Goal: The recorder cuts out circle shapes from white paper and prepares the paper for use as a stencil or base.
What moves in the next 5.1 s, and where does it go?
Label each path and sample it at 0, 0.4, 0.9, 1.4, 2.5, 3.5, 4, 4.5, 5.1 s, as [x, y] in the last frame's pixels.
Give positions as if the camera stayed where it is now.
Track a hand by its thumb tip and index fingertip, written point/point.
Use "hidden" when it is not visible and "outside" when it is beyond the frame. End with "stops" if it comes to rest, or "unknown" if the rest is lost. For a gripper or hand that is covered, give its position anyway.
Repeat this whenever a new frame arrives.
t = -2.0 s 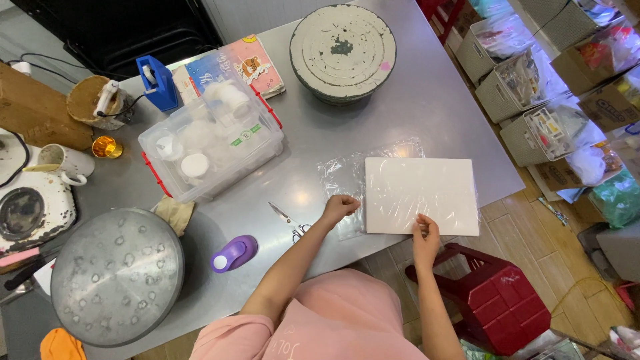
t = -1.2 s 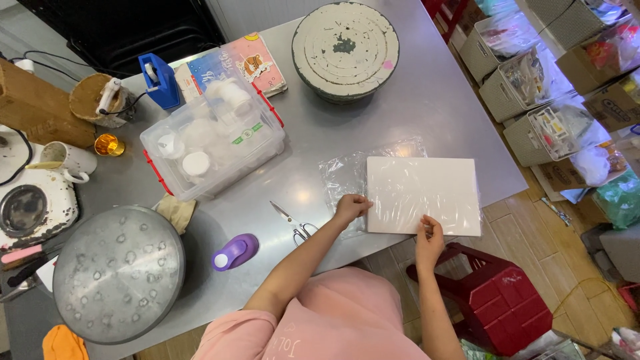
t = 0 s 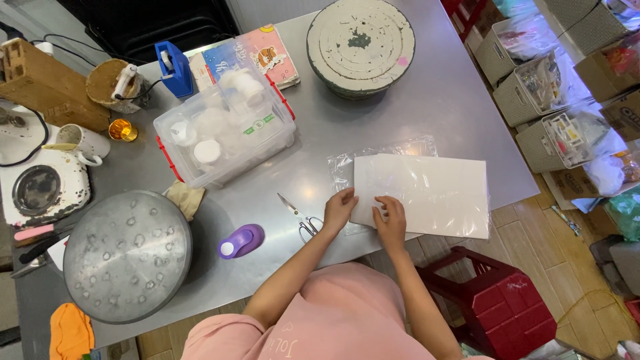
bunch of white paper sheets: [408, 193] [387, 191] [312, 183] [362, 188] [358, 192] [365, 206] [375, 218] [369, 195] [375, 203]
left hand: [357, 197]/[353, 188] [342, 190]/[342, 190] [294, 185]/[295, 180] [313, 184]/[300, 158] [300, 179]/[288, 178] [330, 224]/[332, 207] [344, 224]/[332, 212] [314, 189]/[317, 160] [330, 198]/[331, 187]
right hand: [374, 209]/[377, 198] [359, 222]/[367, 200] [332, 203]/[332, 184] [384, 204]/[378, 195] [380, 211]/[375, 203] [375, 199]/[376, 187] [379, 194]/[378, 181] [392, 199]/[391, 188] [380, 189]/[379, 179]

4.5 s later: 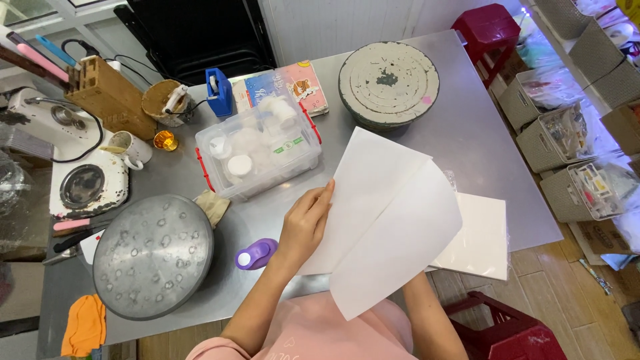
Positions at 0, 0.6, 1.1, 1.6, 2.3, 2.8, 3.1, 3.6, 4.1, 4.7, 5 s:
bunch of white paper sheets: [380, 220] [385, 228] [366, 212] [370, 212] [500, 256] [488, 265] [482, 264] [475, 262] [476, 261] [473, 260] [477, 255]
single white paper sheet: hidden hidden hidden hidden hidden hidden hidden hidden hidden [438, 224] [407, 222]
left hand: [328, 207]/[334, 181] [343, 218]/[344, 208] [334, 205]/[329, 188] [342, 213]/[337, 195] [376, 224]/[375, 214] [396, 228]/[385, 225] [398, 230]/[385, 229] [387, 233]/[385, 226] [388, 237]/[388, 226] [391, 229]/[385, 230] [360, 225]/[359, 228]
right hand: [403, 227]/[403, 216] [392, 216]/[391, 206] [391, 216]/[392, 209] [397, 221]/[398, 213] [489, 279]/[495, 271] [481, 286]/[486, 279] [479, 284]/[484, 278] [474, 281]/[478, 273] [474, 281]/[478, 274] [472, 280]/[478, 274] [478, 278]/[483, 273]

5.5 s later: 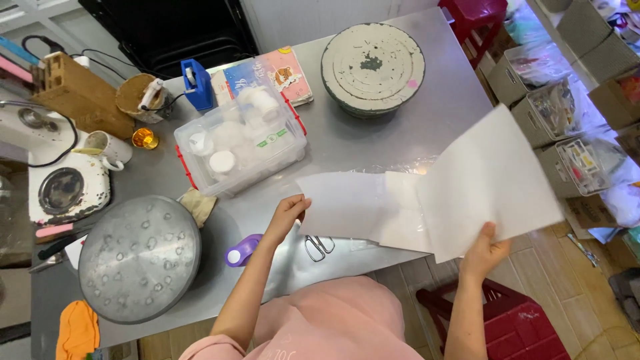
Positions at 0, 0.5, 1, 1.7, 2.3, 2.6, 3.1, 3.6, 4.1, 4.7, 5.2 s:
plastic-wrapped pack of white paper: [412, 210] [412, 210] [412, 210] [412, 210] [412, 210] [412, 210] [412, 210] [412, 210] [412, 210] [412, 210] [444, 190]
bunch of white paper sheets: [485, 185] [326, 192] [206, 216] [67, 240] [65, 233] [75, 235] [78, 236] [95, 235] [94, 265] [163, 256] [187, 233]
single white paper sheet: [355, 205] [282, 207] hidden hidden hidden hidden hidden hidden hidden hidden hidden
metal scissors: [312, 238] [312, 238] [312, 238] [312, 238] [312, 238] [312, 238] [312, 238] [312, 238] [292, 243] [313, 224] [313, 224]
left hand: [309, 199]/[302, 212] [339, 225]/[336, 211] [199, 251]/[157, 241] [30, 262]/[1, 270] outside [11, 265]/[24, 254] [34, 268]/[37, 257] [57, 266]/[57, 254] [59, 300]/[51, 291] [142, 295]/[134, 288] [169, 272]/[159, 267]
right hand: [490, 223]/[489, 220] [354, 225]/[356, 206] [244, 241]/[240, 233] [105, 226]/[113, 205] [111, 223]/[116, 214] [103, 229]/[112, 219] [109, 240]/[116, 231] [128, 241]/[134, 233] [231, 244]/[234, 220] [335, 250]/[338, 227] [388, 223]/[398, 200]

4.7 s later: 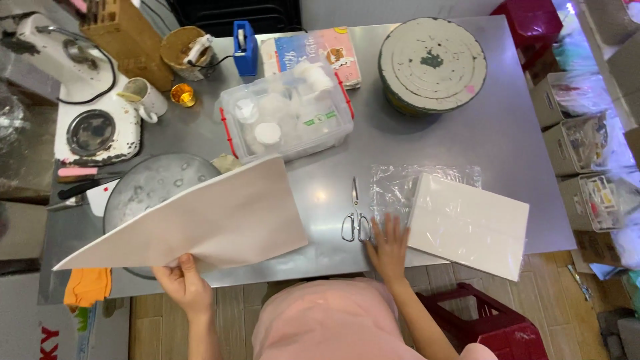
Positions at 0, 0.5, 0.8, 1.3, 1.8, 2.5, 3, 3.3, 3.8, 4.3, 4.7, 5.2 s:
plastic-wrapped pack of white paper: [468, 226] [480, 200] [503, 169] [496, 173] stops
bunch of white paper sheets: [205, 220] [232, 200] [245, 200] [359, 188] [336, 244] [296, 248] [316, 195] [343, 184] [340, 198] [349, 204] [341, 217] [320, 187]
purple circle punch: [267, 225] [267, 225] [267, 225] [267, 225] [267, 225] [267, 225] [267, 225] [267, 225] [267, 225] [267, 225] [273, 218] [225, 211]
left hand: [184, 256]/[174, 247] [212, 236]/[201, 230] [224, 232]/[212, 223] [309, 211]/[308, 202] [305, 238]/[301, 233] [244, 238]/[244, 238] [271, 220]/[259, 212] [296, 201]/[293, 192] [314, 206]/[305, 190] [313, 207]/[305, 198] [270, 207]/[257, 203] [215, 226]/[197, 212]
right hand: [364, 241]/[371, 218] [416, 223]/[431, 202] [432, 184]/[452, 161] [391, 202]/[387, 196] [358, 248]/[357, 236] [325, 251]/[321, 225] [364, 232]/[352, 180] [369, 197]/[368, 189] [360, 213]/[361, 208] [368, 203]/[371, 199] [357, 203]/[360, 207] [335, 180]/[335, 174]

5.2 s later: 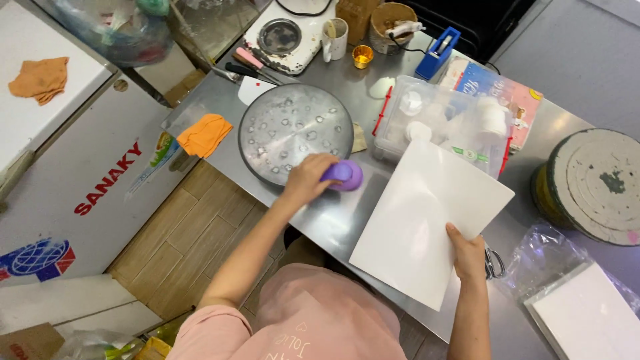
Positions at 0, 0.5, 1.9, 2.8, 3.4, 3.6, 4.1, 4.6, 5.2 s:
bunch of white paper sheets: [428, 220] [345, 173] [301, 173] [307, 173] [306, 176] [309, 174] [308, 154] stops
purple circle punch: [342, 175] [287, 117] [289, 98] [299, 98] [294, 92] [299, 99] [305, 98] stops
left hand: [337, 182]/[336, 162] [291, 123]/[290, 103] [309, 84]/[303, 90] [304, 82]/[302, 94] [315, 72]/[312, 60] [316, 78]/[307, 66] [315, 74]/[312, 68] [316, 75]/[317, 63] [323, 76]/[323, 63]
right hand: [449, 226]/[450, 221] [368, 169]/[369, 170] [323, 165]/[325, 168] [328, 168]/[327, 174] [332, 172]/[332, 177] [334, 171]/[335, 177] [331, 159]/[330, 165] stops

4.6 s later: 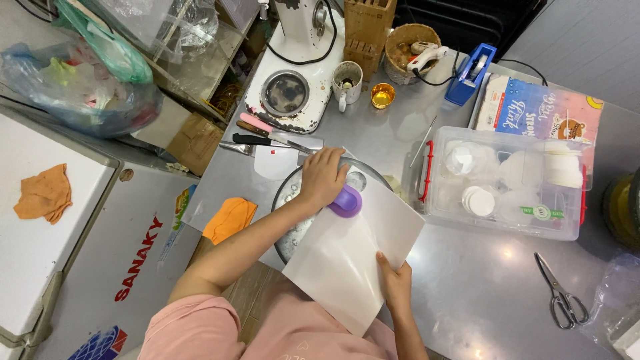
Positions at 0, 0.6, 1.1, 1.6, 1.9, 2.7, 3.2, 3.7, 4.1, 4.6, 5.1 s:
bunch of white paper sheets: [353, 248] [352, 249] [348, 246] [354, 240] [354, 238] [354, 240] [352, 238] [353, 242] [361, 234] [358, 233] [367, 227]
purple circle punch: [345, 201] [345, 200] [337, 199] [341, 202] [336, 211] [335, 212] [331, 212] [333, 215] [330, 216] stops
left hand: [345, 167]/[342, 151] [353, 166]/[349, 147] [331, 167]/[340, 159] [349, 172]/[343, 144] [345, 175]/[337, 152] [344, 179]/[337, 156] [330, 178]/[334, 162] [342, 189]/[336, 158] [342, 191]/[333, 159] [344, 179]/[332, 158] [344, 180]/[333, 157]
right hand: [380, 254]/[379, 255] [380, 253]/[379, 254] [380, 242]/[378, 246] [383, 247]/[383, 248] [381, 245]/[380, 246] [381, 242]/[379, 244] [382, 239]/[380, 241] [383, 243]/[380, 244] [387, 241]/[387, 239] [383, 240]/[386, 238] [391, 234]/[392, 230]

